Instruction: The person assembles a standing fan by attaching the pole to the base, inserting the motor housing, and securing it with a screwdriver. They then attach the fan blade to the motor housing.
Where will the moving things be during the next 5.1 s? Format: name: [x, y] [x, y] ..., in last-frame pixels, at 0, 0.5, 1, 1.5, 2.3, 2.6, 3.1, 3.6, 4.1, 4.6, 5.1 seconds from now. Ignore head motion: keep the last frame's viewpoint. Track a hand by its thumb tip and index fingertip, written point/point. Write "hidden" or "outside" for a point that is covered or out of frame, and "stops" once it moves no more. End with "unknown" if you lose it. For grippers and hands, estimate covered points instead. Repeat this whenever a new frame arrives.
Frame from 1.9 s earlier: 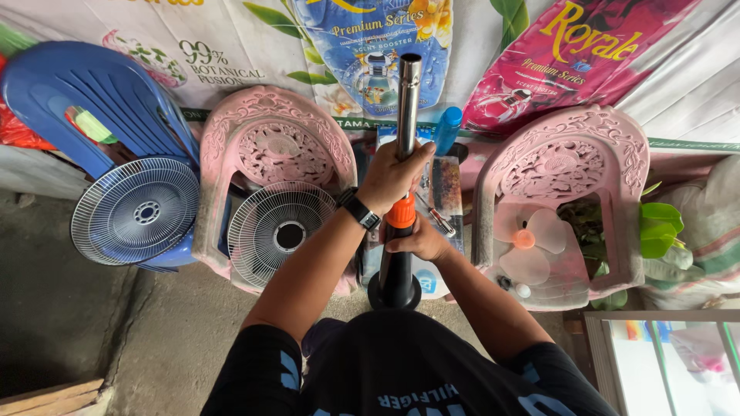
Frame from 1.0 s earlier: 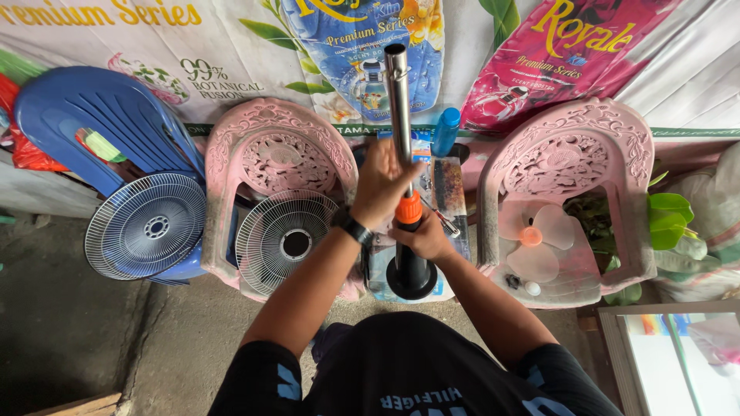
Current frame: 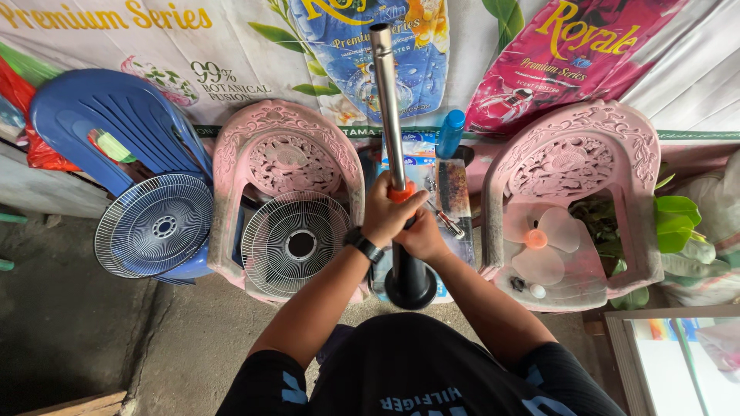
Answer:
black and chrome fan pole with orange collar: [401, 196] [409, 218] [409, 203] [410, 204] [408, 206] [408, 207] [417, 215] [414, 222] [415, 220] [411, 211] [430, 211]
left hand: [427, 193]/[406, 187] [422, 236]/[419, 224] [427, 205]/[420, 202] [435, 206]/[421, 197] [432, 199]/[416, 195] [426, 205]/[418, 198] [433, 219]/[424, 216] [446, 175]/[434, 185] [452, 165]/[437, 177] [443, 164]/[428, 175] [407, 221]/[375, 194]
right hand: [387, 232]/[389, 222] [405, 267]/[392, 248] [390, 242]/[389, 226] [392, 227]/[395, 212] [394, 234]/[399, 214] [391, 233]/[393, 225] [403, 260]/[399, 243] [396, 237]/[401, 222] [402, 239]/[403, 212] [396, 218]/[399, 209] [419, 241]/[448, 206]

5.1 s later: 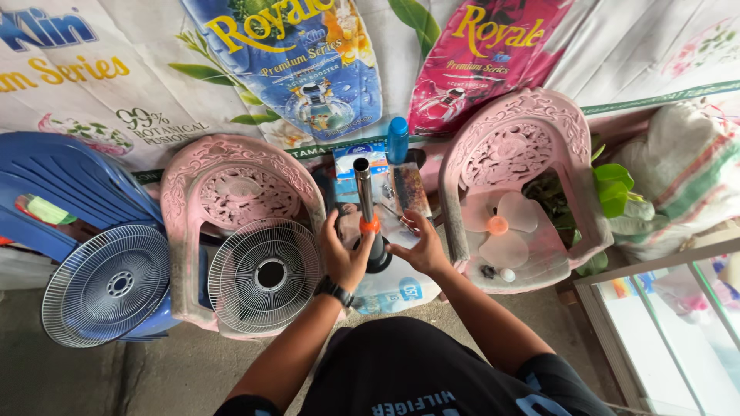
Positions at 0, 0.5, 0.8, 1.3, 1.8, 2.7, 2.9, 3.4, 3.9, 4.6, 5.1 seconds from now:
left hand: [370, 231]/[335, 212] [460, 293]/[446, 263] [488, 375]/[482, 346] outside outside outside outside outside outside outside outside
right hand: [387, 249]/[408, 210] [434, 281]/[457, 246] [461, 361]/[487, 331] outside outside outside outside outside outside outside outside

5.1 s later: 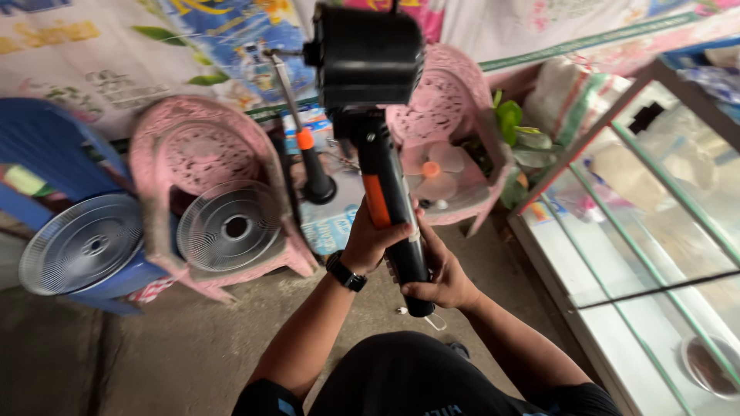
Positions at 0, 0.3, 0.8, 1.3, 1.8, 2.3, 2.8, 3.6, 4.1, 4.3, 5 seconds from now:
black and chrome fan pole with orange collar: [305, 140] [305, 140] [305, 140] [305, 140] [305, 140] [305, 140] [305, 140] [292, 126] [290, 123] [290, 124] [298, 143]
black and orange fan motor housing with cord: [376, 156] [269, 177] [90, 172] [125, 94] outside outside outside outside outside outside outside
left hand: [413, 226]/[405, 191] [331, 231]/[318, 200] [202, 215]/[166, 190] [218, 148]/[174, 121] [285, 45]/[248, 13] [316, 34]/outside outside outside [273, 1]/outside [274, 1]/outside [251, 2]/outside
right hand: [404, 292]/[416, 213] [350, 302]/[351, 228] [403, 211]/[402, 192] [403, 147]/[411, 137] [334, 125]/[322, 105] [307, 105]/[314, 82] [263, 47]/[269, 15] [261, 51]/[258, 21] [263, 50]/[256, 20] [265, 57]/[266, 14] [269, 90]/[279, 87]

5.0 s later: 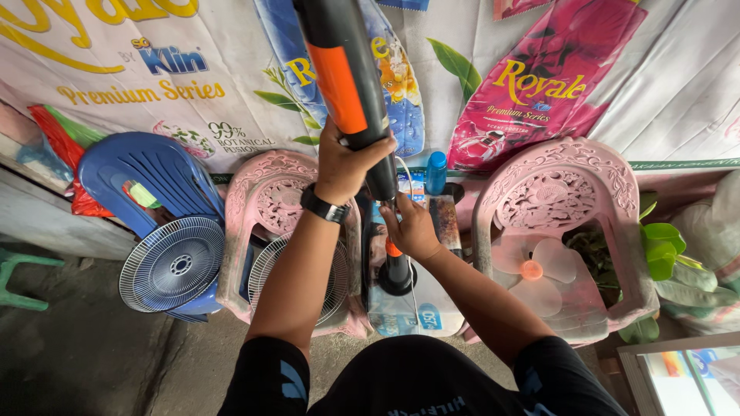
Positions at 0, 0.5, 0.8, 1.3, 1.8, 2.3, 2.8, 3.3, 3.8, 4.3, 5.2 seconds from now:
black and orange fan motor housing with cord: [343, 60] [321, 60] [324, 67] [373, 87] [382, 89] [391, 98] [391, 105] [391, 113] [407, 93] [387, 65] [346, 55]
left hand: [391, 143]/[375, 117] [374, 142]/[370, 117] [377, 147]/[372, 120] [402, 178]/[392, 147] [399, 193]/[403, 157] [412, 205]/[409, 177] [413, 205]/[392, 154] [405, 214]/[411, 185] [423, 190]/[407, 153] [421, 153]/[398, 119] [396, 127]/[377, 105]
right hand: [381, 208]/[393, 205] [385, 208]/[377, 198] [386, 207]/[376, 198] [383, 218]/[380, 208] [381, 227]/[380, 227] [381, 228]/[382, 229] [380, 234]/[380, 235] [377, 239]/[388, 239] [384, 226]/[394, 238] [382, 223]/[389, 231] [374, 210]/[384, 222]

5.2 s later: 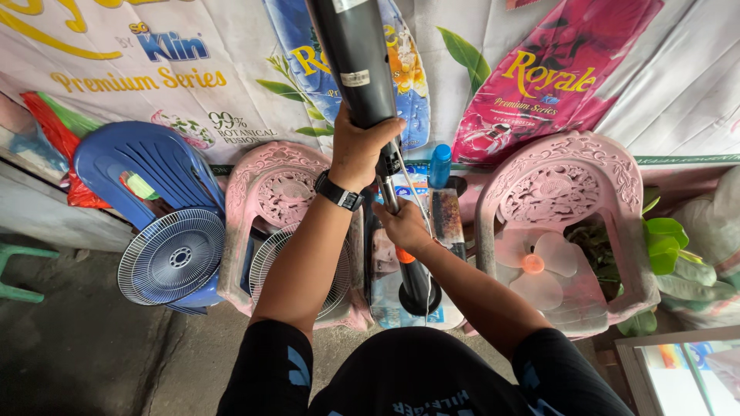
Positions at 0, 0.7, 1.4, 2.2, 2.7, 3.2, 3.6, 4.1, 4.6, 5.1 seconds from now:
black and chrome fan pole with orange collar: [406, 253] [413, 263] [412, 265] [417, 264] [417, 266] [411, 271] [415, 270] [413, 273] [412, 272] [416, 268]
black and orange fan motor housing with cord: [353, 46] [332, 45] [340, 53] [321, 47] [320, 46] [328, 46] [323, 48] [324, 45] [331, 50] [341, 53]
left hand: [401, 121]/[383, 99] [387, 123]/[371, 105] [391, 129]/[371, 108] [377, 117]/[370, 108] [377, 118]/[361, 100] [380, 116]/[361, 95] [378, 119]/[362, 102] [379, 121]/[366, 105] [384, 126]/[368, 105] [390, 130]/[374, 106]

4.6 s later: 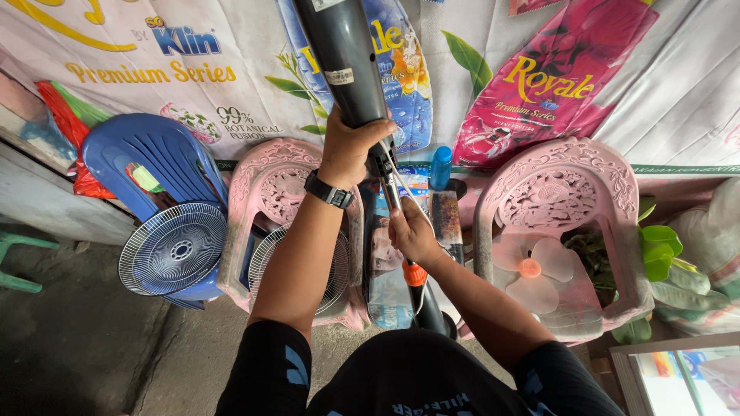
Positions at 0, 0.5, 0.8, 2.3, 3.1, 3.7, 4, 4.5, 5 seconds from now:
black and chrome fan pole with orange collar: [415, 273] [419, 268] [419, 263] [395, 229] stops
black and orange fan motor housing with cord: [342, 51] [352, 54] [349, 53] [400, 84] [389, 84] [390, 93] [388, 113] [395, 124] [387, 118]
left hand: [391, 126]/[376, 106] [397, 131]/[382, 107] [398, 130]/[383, 107] [420, 164]/[398, 132] [416, 155]/[390, 129] [418, 156]/[393, 132] [416, 164]/[391, 139] [410, 180]/[390, 159] [402, 235]/[383, 222]
right hand: [394, 211]/[391, 215] [391, 203]/[389, 206] [391, 194]/[386, 199] [383, 204]/[383, 199] [385, 262]/[387, 249] [434, 246]/[435, 247] [440, 260]/[445, 250] [439, 279]/[443, 264] [440, 279]/[445, 268]

